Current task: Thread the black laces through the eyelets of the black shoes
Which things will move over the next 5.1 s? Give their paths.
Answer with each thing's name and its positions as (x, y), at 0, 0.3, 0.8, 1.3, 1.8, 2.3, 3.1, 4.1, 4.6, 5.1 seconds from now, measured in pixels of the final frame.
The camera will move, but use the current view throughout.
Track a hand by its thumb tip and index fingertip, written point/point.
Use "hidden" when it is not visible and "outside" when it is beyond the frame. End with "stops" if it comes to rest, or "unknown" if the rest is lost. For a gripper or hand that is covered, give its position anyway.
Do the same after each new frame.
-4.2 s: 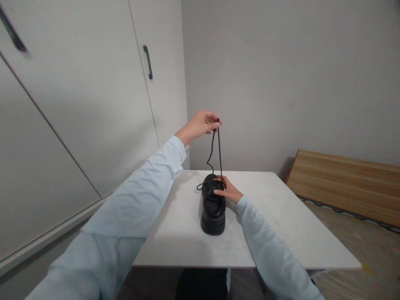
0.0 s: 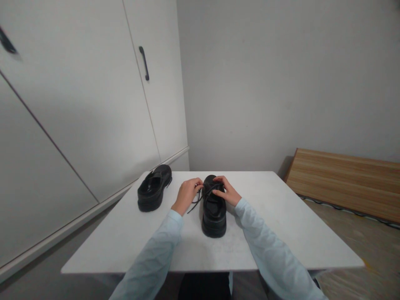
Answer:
black shoelace: (204, 189) (204, 188) (204, 189) (204, 190) (204, 191) (204, 192) (205, 189) (222, 182) (223, 185) (223, 188)
left hand: (203, 187)/(204, 187) (203, 186)/(203, 187) (204, 186)/(204, 187) (205, 186)/(205, 187) (206, 186)/(204, 185) (206, 185)/(205, 187) (205, 182)/(203, 183) (212, 194)/(209, 179) (213, 192)/(216, 188) (213, 192)/(216, 188)
right hand: (213, 191)/(215, 181) (214, 190)/(220, 184) (214, 189)/(214, 190) (213, 191)/(208, 188) (212, 191)/(208, 188) (212, 189)/(210, 190) (218, 180)/(218, 182) (267, 162)/(269, 167) (232, 175)/(234, 178) (222, 186)/(223, 183)

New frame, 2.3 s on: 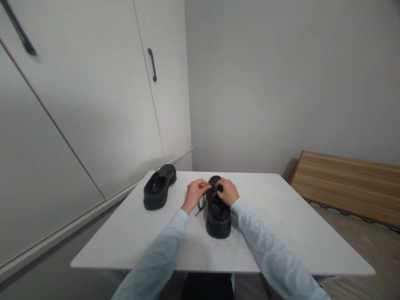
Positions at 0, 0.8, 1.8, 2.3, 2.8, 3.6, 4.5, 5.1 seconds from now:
black shoelace: (208, 192) (209, 189) (227, 183) (227, 186) (227, 188) (222, 187) (220, 189) (207, 186)
left hand: (211, 185)/(209, 187) (209, 182)/(208, 183) (217, 194)/(214, 179) (217, 193)/(220, 188) (218, 192)/(221, 189) (220, 194)/(221, 190) (217, 187)/(217, 188) (197, 172)/(197, 174)
right hand: (217, 190)/(214, 190) (223, 181)/(223, 183) (273, 164)/(275, 168) (238, 176)/(239, 179) (227, 187)/(227, 183) (222, 187)/(221, 185) (221, 200)/(219, 178) (221, 199)/(219, 178)

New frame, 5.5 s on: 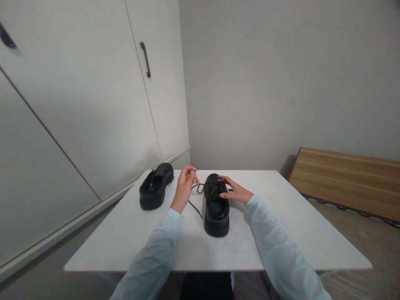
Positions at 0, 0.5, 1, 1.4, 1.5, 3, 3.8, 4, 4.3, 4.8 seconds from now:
black shoelace: (204, 185) (204, 186) (210, 190) (211, 189) (211, 189) (219, 184) (216, 191) (216, 190) stops
left hand: (194, 171)/(194, 171) (201, 177)/(202, 179) (211, 190)/(209, 189) (212, 189)/(210, 189) (212, 189)/(210, 188) (214, 195)/(212, 180) (207, 185)/(205, 179) (203, 192)/(201, 190) (199, 215)/(202, 207) (198, 202)/(199, 201)
right hand: (220, 196)/(217, 177) (220, 196)/(217, 177) (220, 194)/(218, 188) (217, 192)/(214, 191) (215, 192)/(213, 191) (232, 173)/(233, 179) (225, 187)/(224, 192) (225, 185)/(226, 188) (229, 178)/(228, 175) (231, 179)/(229, 176)

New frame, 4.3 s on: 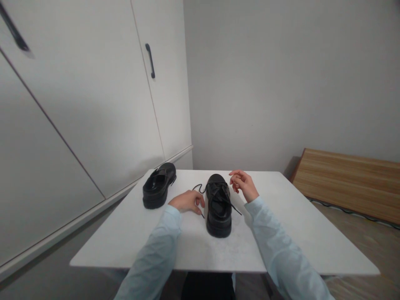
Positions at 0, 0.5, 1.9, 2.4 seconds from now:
black shoelace: (217, 189) (217, 188) (223, 184) (223, 180)
left hand: (201, 215)/(204, 207) (201, 202)/(202, 201) (225, 180)/(227, 180) (221, 179)/(221, 176)

